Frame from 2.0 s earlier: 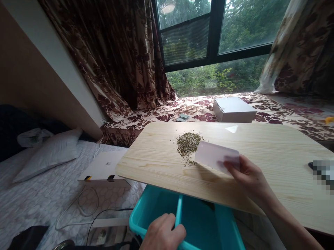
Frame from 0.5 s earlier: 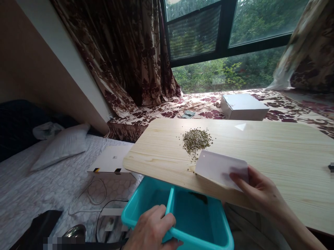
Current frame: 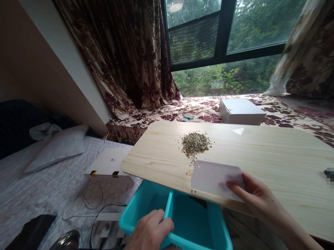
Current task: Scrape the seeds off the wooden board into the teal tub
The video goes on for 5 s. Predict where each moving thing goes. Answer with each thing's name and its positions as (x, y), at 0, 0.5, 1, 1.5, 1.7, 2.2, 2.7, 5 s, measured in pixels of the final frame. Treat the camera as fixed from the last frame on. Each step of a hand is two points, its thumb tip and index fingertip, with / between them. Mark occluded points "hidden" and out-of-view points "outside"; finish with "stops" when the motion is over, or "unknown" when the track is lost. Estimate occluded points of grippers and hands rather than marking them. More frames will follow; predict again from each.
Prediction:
translucent white plastic scraper: (217, 180) (210, 167) (203, 175) (209, 178) (207, 180) (210, 179) (206, 183) (221, 164)
left hand: (174, 245)/(168, 234) (176, 243)/(165, 232) (169, 241)/(164, 232) (169, 242)/(164, 232) (170, 239)/(164, 231) (168, 243)/(164, 232) (172, 244)/(166, 233) unknown
right hand: (226, 180)/(224, 175) (218, 169)/(215, 166) (211, 176)/(209, 171) (217, 180)/(213, 175) (215, 182)/(212, 179) (218, 179)/(217, 176) (214, 182)/(213, 180) (230, 168)/(228, 166)

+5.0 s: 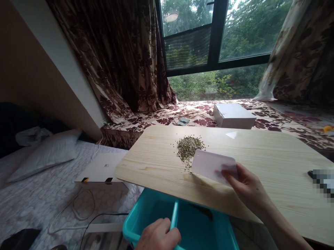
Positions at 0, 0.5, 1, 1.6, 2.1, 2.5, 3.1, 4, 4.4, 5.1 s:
translucent white plastic scraper: (214, 167) (214, 168) (215, 168) (211, 174) (200, 164) (200, 190) (207, 165) (214, 163) (209, 166) (201, 168)
teal divided plastic tub: hidden hidden (179, 225) (177, 225) (168, 222) (166, 221) (176, 224) (188, 229) (192, 231) (163, 223)
right hand: (223, 171)/(221, 169) (223, 172)/(220, 168) (223, 171)/(221, 168) (219, 175)/(216, 172) (206, 167)/(205, 165) (210, 193)/(208, 195) (216, 168)/(214, 166) (221, 166)/(219, 162) (217, 168)/(214, 166) (209, 169)/(207, 168)

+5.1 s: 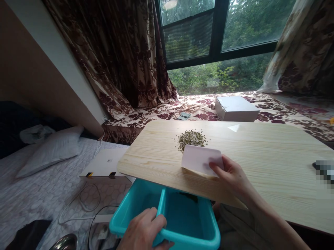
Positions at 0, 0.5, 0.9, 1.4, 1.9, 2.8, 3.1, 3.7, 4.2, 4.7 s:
translucent white plastic scraper: (202, 161) (214, 163) (218, 161) (223, 162) (224, 168) (213, 164) (215, 166) (208, 170) (221, 160) (217, 164)
teal divided plastic tub: (165, 214) (171, 215) (179, 218) (199, 222) (208, 221) (209, 222) (209, 222) (208, 219) (199, 215) (194, 216)
left hand: (162, 238)/(161, 231) (168, 242)/(165, 232) (177, 247)/(171, 235) outside/(191, 235) outside/(201, 234) outside/(202, 235) outside/(203, 234) outside/(203, 234) (192, 235)/(192, 235) (188, 236)/(188, 235)
right hand: (211, 162)/(209, 161) (222, 166)/(221, 163) (225, 164)/(224, 161) (231, 166)/(229, 163) (232, 172)/(230, 168) (222, 167)/(220, 166) (223, 170)/(221, 167) (216, 174)/(214, 174) (225, 165)/(225, 161) (225, 165)/(223, 163)

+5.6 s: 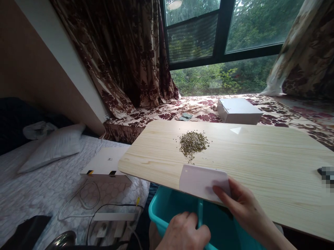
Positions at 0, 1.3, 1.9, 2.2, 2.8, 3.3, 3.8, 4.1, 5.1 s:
translucent white plastic scraper: (205, 183) (218, 164) (217, 163) (216, 164) (208, 163) (203, 163) (220, 159) (212, 157) (203, 161)
teal divided plastic tub: (205, 222) (176, 217) (175, 216) (174, 216) (169, 214) (161, 212) (174, 217) (183, 218) (200, 222)
left hand: outside/(199, 237) (172, 243)/(169, 231) (169, 238)/(170, 230) (169, 235)/(170, 228) (165, 234)/(164, 229) (158, 233)/(158, 228) (169, 244)/(166, 233) (182, 247)/(176, 232) outside/(193, 237)
right hand: (214, 183)/(213, 184) (227, 166)/(225, 163) (224, 166)/(223, 164) (223, 167)/(222, 165) (216, 165)/(213, 163) (211, 165)/(209, 164) (225, 163)/(225, 160) (220, 160)/(219, 159) (211, 164)/(209, 164)

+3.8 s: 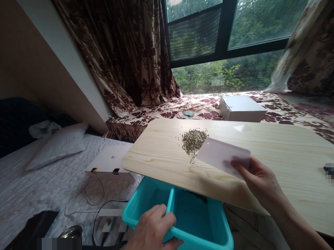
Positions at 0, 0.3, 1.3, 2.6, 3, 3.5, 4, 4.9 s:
translucent white plastic scraper: (223, 157) (215, 155) (205, 159) (215, 164) (212, 164) (210, 165) (214, 166) (218, 173)
teal divided plastic tub: (177, 213) (186, 215) (203, 219) (204, 219) (204, 219) (204, 219) (205, 219) hidden
left hand: (173, 239)/(170, 229) (185, 242)/(179, 228) outside/(196, 233) outside/(197, 233) outside/(197, 234) outside/(197, 233) outside/(197, 237) unknown
right hand: (229, 161)/(228, 157) (223, 158)/(221, 156) (214, 162)/(212, 162) (223, 166)/(221, 167) (220, 166)/(218, 167) (218, 167)/(217, 169) (223, 170)/(220, 169) (225, 176)/(223, 172)

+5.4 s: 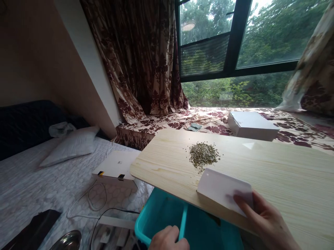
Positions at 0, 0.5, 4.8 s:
translucent white plastic scraper: (225, 191) (219, 186) (228, 182)
teal divided plastic tub: hidden (178, 229) (211, 233)
right hand: (235, 196)/(231, 191) (228, 187)/(225, 184) (236, 187)/(233, 183)

